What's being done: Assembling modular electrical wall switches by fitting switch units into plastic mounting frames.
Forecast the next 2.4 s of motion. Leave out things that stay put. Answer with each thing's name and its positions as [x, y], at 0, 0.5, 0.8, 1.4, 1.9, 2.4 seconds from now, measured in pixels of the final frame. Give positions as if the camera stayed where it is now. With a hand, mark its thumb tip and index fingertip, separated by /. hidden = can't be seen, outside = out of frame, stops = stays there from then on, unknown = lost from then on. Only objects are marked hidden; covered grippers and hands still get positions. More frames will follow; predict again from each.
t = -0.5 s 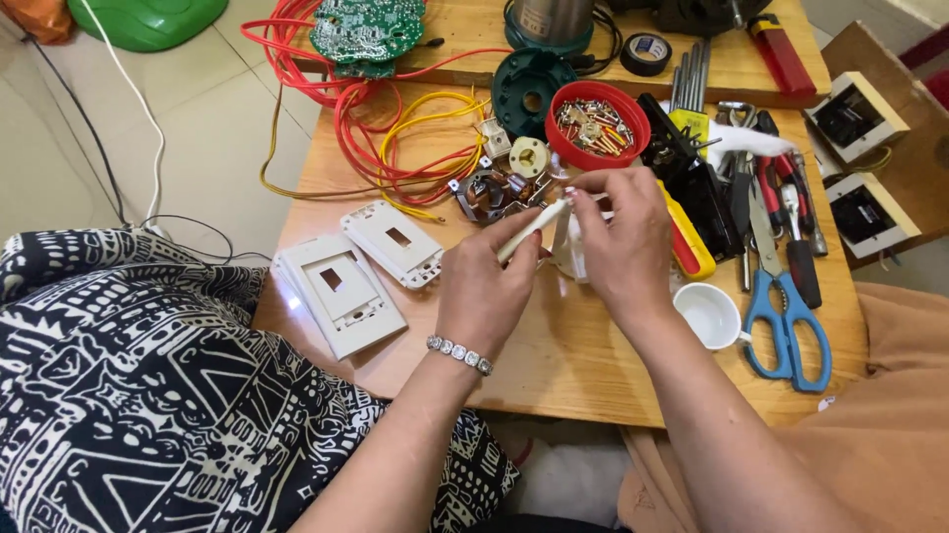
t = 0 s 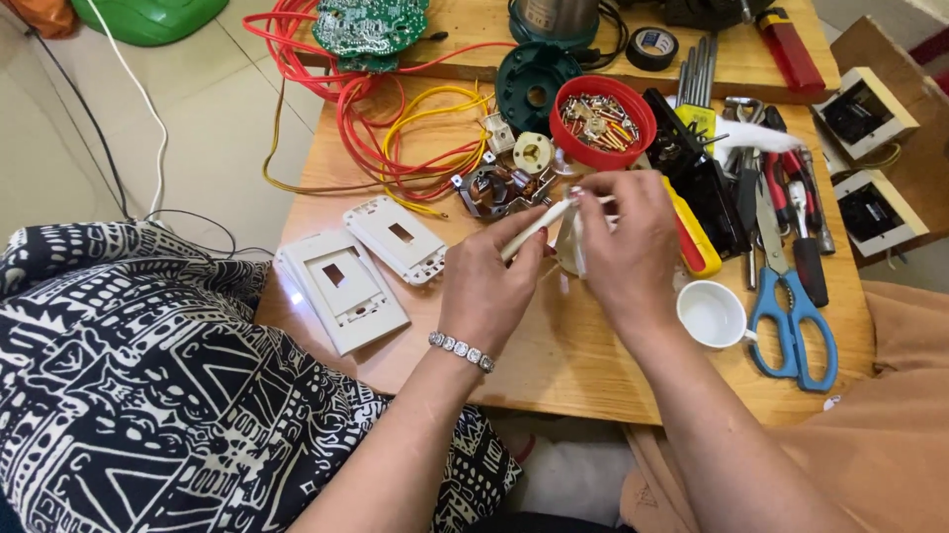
left hand: [536, 239]/[544, 208] [539, 239]/[547, 209] [536, 239]/[544, 211] [540, 249]/[526, 240] [535, 239]/[526, 215] [533, 235]/[529, 222]

